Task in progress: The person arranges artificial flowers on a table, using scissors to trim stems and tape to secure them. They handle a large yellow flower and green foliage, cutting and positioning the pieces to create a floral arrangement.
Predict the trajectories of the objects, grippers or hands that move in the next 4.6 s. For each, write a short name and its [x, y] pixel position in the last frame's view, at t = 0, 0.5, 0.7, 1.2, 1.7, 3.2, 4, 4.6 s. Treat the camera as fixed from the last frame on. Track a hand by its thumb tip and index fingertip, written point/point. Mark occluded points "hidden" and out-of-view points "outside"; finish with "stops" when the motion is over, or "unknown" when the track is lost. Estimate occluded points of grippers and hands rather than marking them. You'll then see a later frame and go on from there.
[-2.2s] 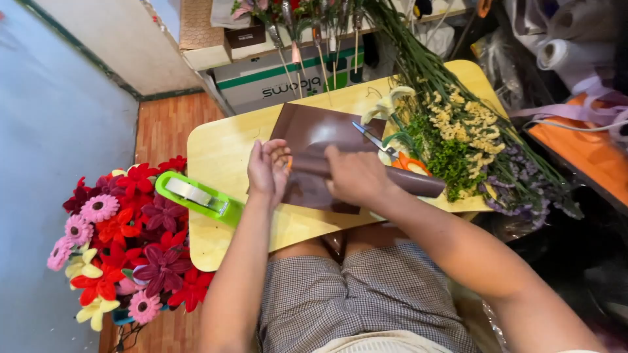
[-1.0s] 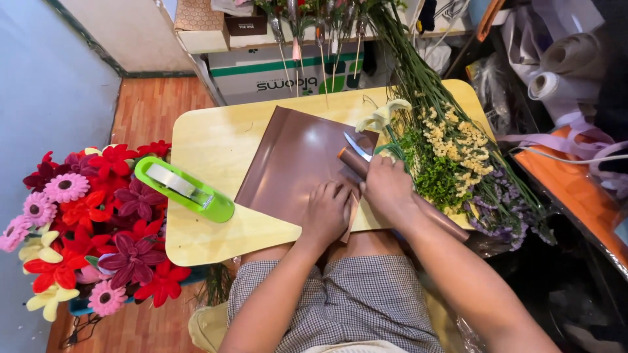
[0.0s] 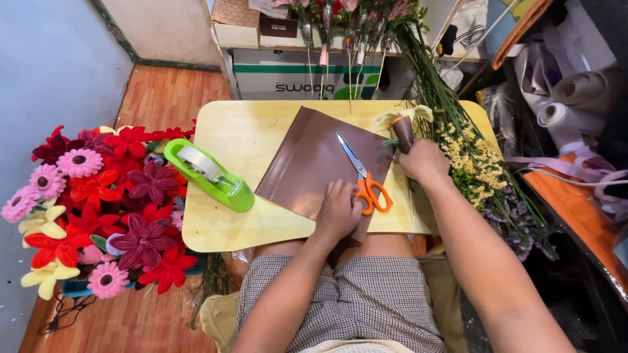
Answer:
rolled brown wrapping paper: [424, 175] [423, 170] [404, 164] [374, 160] [382, 177] [360, 178] [373, 177] [359, 179]
large yellow artificial lily: [407, 118] [391, 113] [379, 90] [327, 80] [364, 101] [343, 111] [346, 115] [355, 118]
left hand: [354, 204]/[355, 194] [367, 194]/[363, 188] [381, 172]/[384, 169] [334, 165]/[334, 163] [317, 166]/[329, 171] [352, 198]/[333, 183] [361, 207]/[334, 183] [358, 198]/[342, 192]
right hand: [406, 159]/[414, 153] [399, 143]/[404, 148] [385, 136]/[392, 138] [345, 141]/[358, 138] [332, 171]/[345, 162] [324, 183]/[348, 178] [322, 183]/[351, 181] [318, 191]/[338, 182]

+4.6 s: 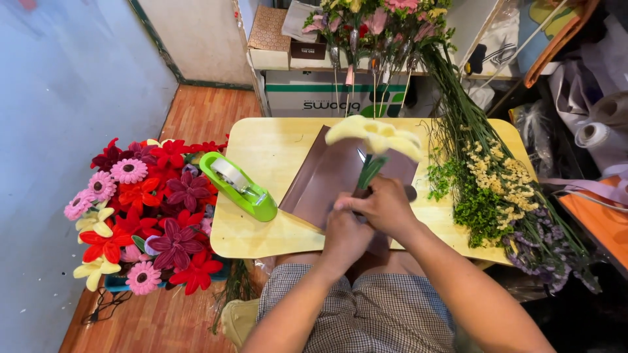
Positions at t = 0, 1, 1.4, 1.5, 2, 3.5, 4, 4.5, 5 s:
rolled brown wrapping paper: [378, 196] [359, 197] [359, 202] [362, 203] [361, 208] [358, 211] [364, 214] [356, 225] [358, 214]
large yellow artificial lily: [375, 137] [363, 136] [368, 139] [378, 136] [382, 149] [384, 154] [391, 160] [375, 165] [372, 165]
left hand: [376, 215]/[361, 208] [367, 220]/[360, 212] [390, 235]/[383, 224] [378, 225]/[356, 205] [384, 230]/[379, 222] [381, 236]/[383, 215] [369, 230]/[369, 230] [375, 242]/[369, 235] [371, 229]/[378, 220]
right hand: [337, 206]/[356, 198] [346, 215]/[362, 193] [345, 219]/[349, 204] [344, 210]/[357, 200] [343, 223]/[350, 209] [338, 220]/[355, 218] [342, 217]/[359, 212] [356, 228]/[351, 223] [357, 219]/[356, 209]

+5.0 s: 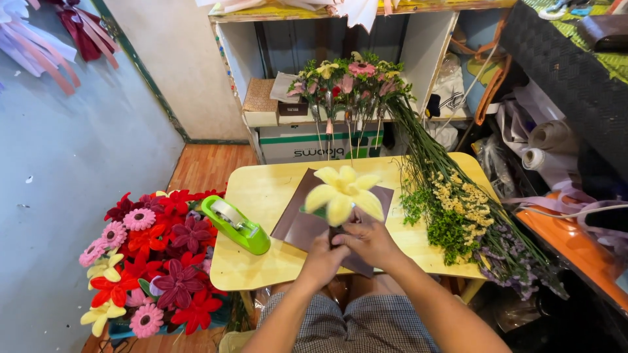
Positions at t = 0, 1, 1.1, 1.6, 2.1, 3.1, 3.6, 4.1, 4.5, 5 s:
rolled brown wrapping paper: [335, 236] [327, 232] [324, 225] [293, 226] [316, 224] [304, 233] [297, 238] [348, 267] [332, 253] [299, 232]
large yellow artificial lily: [342, 193] [332, 182] [330, 177] [276, 176] [302, 176] [300, 175] [309, 189] [386, 215] [371, 196] [351, 172]
left hand: [346, 248]/[352, 240] [346, 231]/[339, 240] [333, 225]/[334, 238] [318, 223]/[299, 234] [324, 227]/[311, 236] [313, 242]/[317, 236] [316, 246]/[307, 249] [355, 277]/[342, 285] [347, 258]/[340, 273] [312, 243]/[306, 256]
right hand: [335, 240]/[333, 232] [324, 230]/[321, 230] [324, 225]/[320, 223] [320, 238]/[318, 216] [250, 249]/[249, 230] [286, 237]/[287, 233] [307, 240]/[316, 226] [267, 242]/[256, 224] [264, 238]/[264, 238] [327, 192]/[325, 183]

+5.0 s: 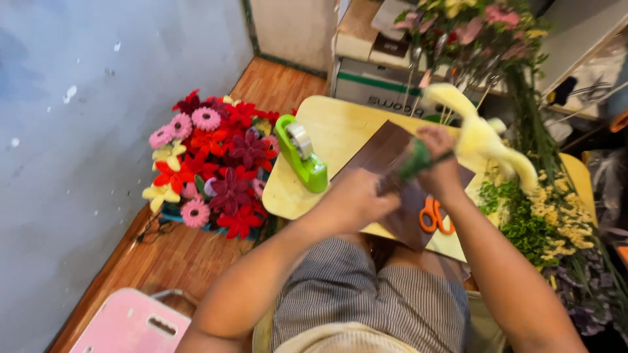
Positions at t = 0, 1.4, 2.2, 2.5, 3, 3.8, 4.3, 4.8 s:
rolled brown wrapping paper: [387, 184] [376, 229] [393, 176] [356, 172] [306, 186] [326, 193] [329, 195] [272, 161]
large yellow artificial lily: [479, 137] [444, 275] [409, 114] [313, 139] [250, 187] [261, 208] [253, 216] [201, 176]
left hand: [400, 201]/[384, 211] [381, 235]/[372, 223] [381, 206]/[393, 174] [362, 182]/[361, 167] [308, 190]/[301, 180] [331, 200]/[324, 186] [332, 203]/[325, 190] [272, 164]/[267, 156]
right hand: [413, 151]/[415, 141] [398, 208]/[408, 204] [385, 177]/[389, 174] [360, 180]/[357, 182] [314, 161]/[316, 160] [332, 181]/[344, 167] [316, 192]/[320, 174] [346, 206]/[350, 204]

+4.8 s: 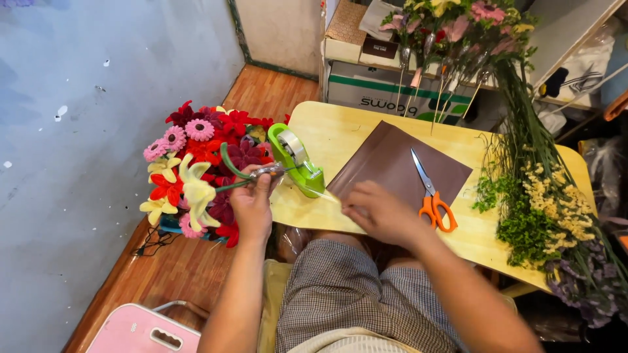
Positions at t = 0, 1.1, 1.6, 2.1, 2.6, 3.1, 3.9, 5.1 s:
rolled brown wrapping paper: [267, 173] [335, 211] [345, 201] [342, 204] hidden hidden hidden [372, 184]
large yellow artificial lily: [196, 192] [268, 188] [280, 208] [281, 194] [367, 215] [419, 255] [398, 238] [359, 138]
left hand: [267, 175]/[262, 168] [333, 212]/[334, 201] [350, 206]/[344, 194] [353, 207]/[345, 201] [382, 221]/[358, 192] [412, 256]/[386, 193] [399, 211]/[394, 193] [365, 201]/[365, 196]
right hand: [344, 214]/[347, 212] [353, 205]/[360, 204] [354, 206]/[353, 218] [354, 223]/[357, 202] [360, 232]/[370, 224] [372, 225]/[375, 216] [389, 211]/[380, 202] [364, 189]/[381, 179]

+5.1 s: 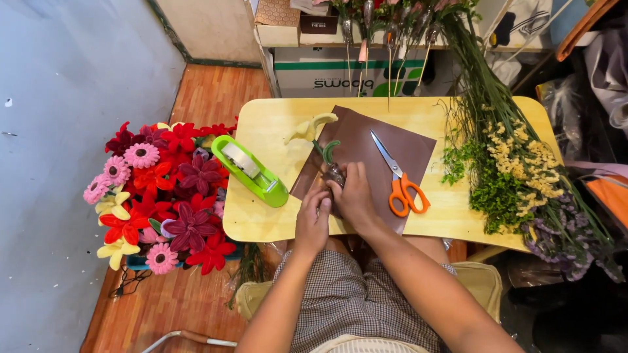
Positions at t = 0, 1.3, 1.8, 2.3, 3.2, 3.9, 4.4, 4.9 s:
rolled brown wrapping paper: [335, 176] [321, 183] stops
large yellow artificial lily: [311, 130] [298, 144] stops
orange-handled scissors: [399, 176] [417, 174] [496, 197] [525, 166] [539, 106] [541, 111] [485, 161] [479, 155]
small green foliage sprig: hidden hidden [454, 155] [429, 152] [442, 158] [425, 175] [386, 175] [378, 169]
long green foliage sprig: [456, 160] [456, 160] [456, 160] [460, 148] [474, 157] [450, 190] stops
bunch of yellow and purple filler flowers: [511, 157] [511, 157] [511, 157] [511, 157] [515, 161] [516, 155] [525, 143] [525, 143]
left hand: [328, 199]/[329, 192] [391, 155]/[387, 156] [460, 116]/[447, 116] [442, 116]/[443, 118] [477, 124]/[467, 124] [438, 138]/[423, 136] [413, 134]/[411, 137] [407, 132]/[409, 134]
right hand: [327, 184]/[342, 170] [405, 198]/[417, 178] [477, 232]/[463, 206] [517, 188]/[490, 173] [510, 117]/[515, 120] [504, 131]/[518, 123] [499, 162]/[459, 182] [490, 153]/[459, 179]

